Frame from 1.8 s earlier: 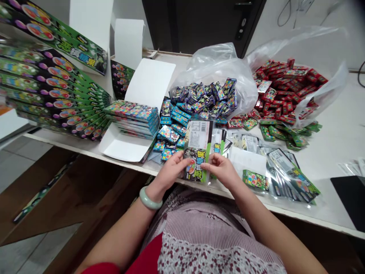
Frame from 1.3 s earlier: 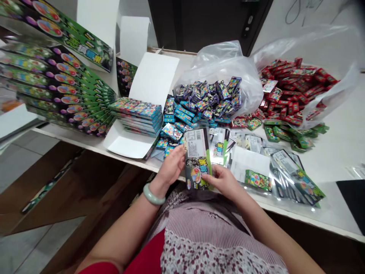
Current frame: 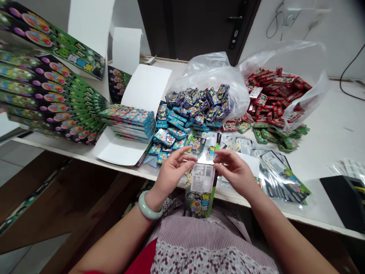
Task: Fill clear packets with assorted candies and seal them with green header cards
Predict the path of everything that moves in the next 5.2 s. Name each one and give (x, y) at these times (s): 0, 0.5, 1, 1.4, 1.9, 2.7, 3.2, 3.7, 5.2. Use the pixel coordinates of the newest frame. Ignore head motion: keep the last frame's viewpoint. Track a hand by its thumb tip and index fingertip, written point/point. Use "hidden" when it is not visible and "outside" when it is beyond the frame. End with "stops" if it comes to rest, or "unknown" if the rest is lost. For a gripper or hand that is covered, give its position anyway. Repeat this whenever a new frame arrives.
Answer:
green and black printed packet sleeve: (200, 190) (201, 191) (198, 194) (198, 195) (198, 191) (199, 189) (197, 188) (200, 189) (181, 170)
left hand: (195, 162)/(194, 155) (202, 163)/(198, 163) (194, 173)/(194, 172) (195, 173)/(194, 170) (196, 168)/(196, 166) (197, 164)/(198, 163) (196, 163)/(195, 162) (197, 166)/(198, 166) (186, 154)/(187, 150)
right hand: (217, 165)/(216, 159) (212, 165)/(213, 165) (211, 175)/(211, 174) (213, 175)/(212, 175) (212, 168)/(213, 170) (241, 149)/(239, 147) (236, 152)/(238, 153) (216, 158)/(218, 161) (217, 152)/(215, 149)

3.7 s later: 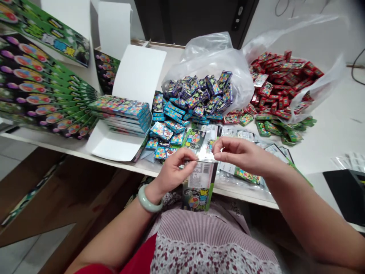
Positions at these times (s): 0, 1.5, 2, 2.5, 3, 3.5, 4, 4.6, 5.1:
green and black printed packet sleeve: (199, 185) (179, 166) (180, 155) (180, 155) (180, 155) (182, 156) (186, 163) (185, 159) (180, 156)
small green candy box: hidden hidden (291, 133) (255, 142) (204, 155) (223, 143) (218, 162) (214, 154) hidden
left hand: (196, 162)/(196, 162) (184, 150)/(185, 145) unknown
right hand: (216, 155)/(218, 158) (217, 147)/(215, 144) (293, 133)/(297, 131) (272, 138)/(262, 143) (204, 171)/(207, 146) (223, 153)/(225, 132) (223, 172)/(210, 152) (211, 158)/(206, 147) (230, 120)/(229, 118)

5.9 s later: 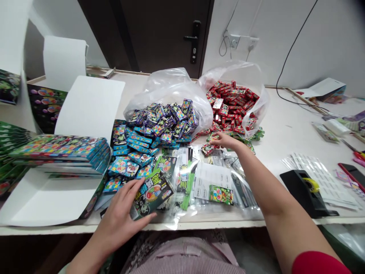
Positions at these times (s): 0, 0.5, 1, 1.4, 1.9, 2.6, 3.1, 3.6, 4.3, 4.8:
green and black printed packet sleeve: (141, 199) (147, 197) (152, 206) (148, 206) (149, 210) (136, 202) (130, 202) (128, 206) (138, 206) (142, 218)
small red candy box: (208, 148) (209, 144) (183, 192) (179, 182) (179, 200) hidden hidden hidden hidden hidden
small purple candy box: hidden hidden hidden hidden hidden hidden (178, 130) (179, 168) (174, 170) (177, 201)
left hand: (151, 209)/(144, 180) (156, 207)/(150, 177) (160, 221)/(156, 183) (159, 222)/(151, 183) (160, 228)/(154, 187) (148, 214)/(139, 181) (141, 212)/(128, 182) (139, 215)/(127, 185) (149, 220)/(138, 186) (156, 234)/(149, 193)
right hand: (209, 141)/(211, 137) (205, 154)/(210, 141) (191, 199)/(178, 175) (187, 191)/(178, 166) (190, 210)/(174, 186) (178, 141)/(179, 136) (181, 127)/(183, 122) (171, 151)/(177, 151) (182, 182)/(170, 161) (185, 213)/(166, 194)

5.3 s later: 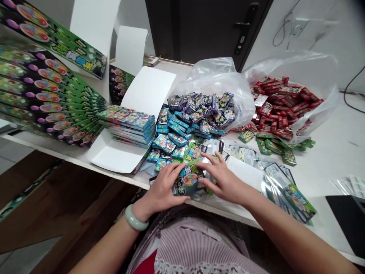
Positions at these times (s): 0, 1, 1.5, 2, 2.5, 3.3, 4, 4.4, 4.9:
green and black printed packet sleeve: (180, 180) (159, 180) (163, 177) (176, 179) (181, 177) (193, 211) (194, 211) (191, 212) (195, 208)
small blue candy box: (178, 139) (174, 141) (195, 146) (202, 171) hidden hidden hidden hidden hidden
left hand: (184, 194)/(185, 163) (168, 193)/(163, 163) (171, 190)/(164, 161) (183, 196)/(180, 164) (188, 187)/(178, 160) (185, 178)/(187, 180) (194, 176)/(191, 176) (187, 187)/(189, 185) (186, 180)/(188, 178)
right hand: (205, 176)/(197, 164) (176, 151)/(183, 143) (199, 153)/(204, 132) (208, 171)/(200, 155) (198, 178)/(195, 159) (211, 182)/(208, 183) (201, 179)/(206, 177) (204, 188)/(203, 187) (211, 179)/(206, 176)

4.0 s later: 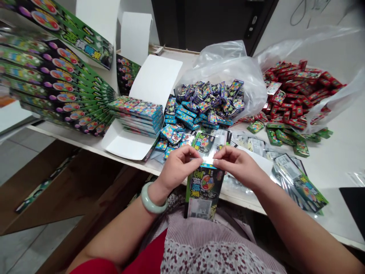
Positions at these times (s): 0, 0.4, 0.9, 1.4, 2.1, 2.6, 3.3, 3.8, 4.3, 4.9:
green and black printed packet sleeve: (204, 193) (201, 193) (204, 190) (205, 187) (204, 189) (201, 187) (126, 101) (132, 105) (135, 102) (135, 106)
left hand: (204, 161)/(200, 161) (196, 172)/(198, 169) (195, 165)/(197, 164) (197, 161)/(197, 160) (201, 161)/(203, 163) (204, 163)/(200, 158) (127, 108)/(137, 100) (129, 117)/(141, 109) (135, 114)/(145, 104) (132, 120)/(142, 112)
right hand: (211, 164)/(215, 163) (214, 173)/(212, 172) (220, 165)/(215, 162) (241, 146)/(244, 148) (204, 160)/(211, 163) (202, 158)/(208, 159) (229, 157)/(226, 158) (254, 162)/(249, 163) (287, 161)/(281, 162) (160, 111)/(161, 107)

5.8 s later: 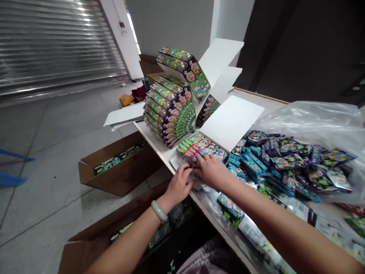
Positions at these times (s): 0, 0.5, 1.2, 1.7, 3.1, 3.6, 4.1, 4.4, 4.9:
stack of filled colorful packets: (202, 151) (200, 152) (195, 158) (193, 160) (194, 156) (196, 148) stops
open display box with white lid: (210, 145) (210, 144) (210, 143) (209, 144) (207, 142) (207, 135) stops
left hand: (194, 180)/(195, 170) (186, 168)/(191, 154) (202, 159)/(203, 152) (198, 160)/(198, 159) (206, 155)/(207, 146) outside/(310, 257) outside/(354, 260) outside/(359, 258) outside
right hand: (197, 167)/(197, 155) (197, 158)/(189, 152) (204, 150)/(212, 147) (193, 147)/(207, 149) (231, 161)/(227, 148) outside outside outside outside

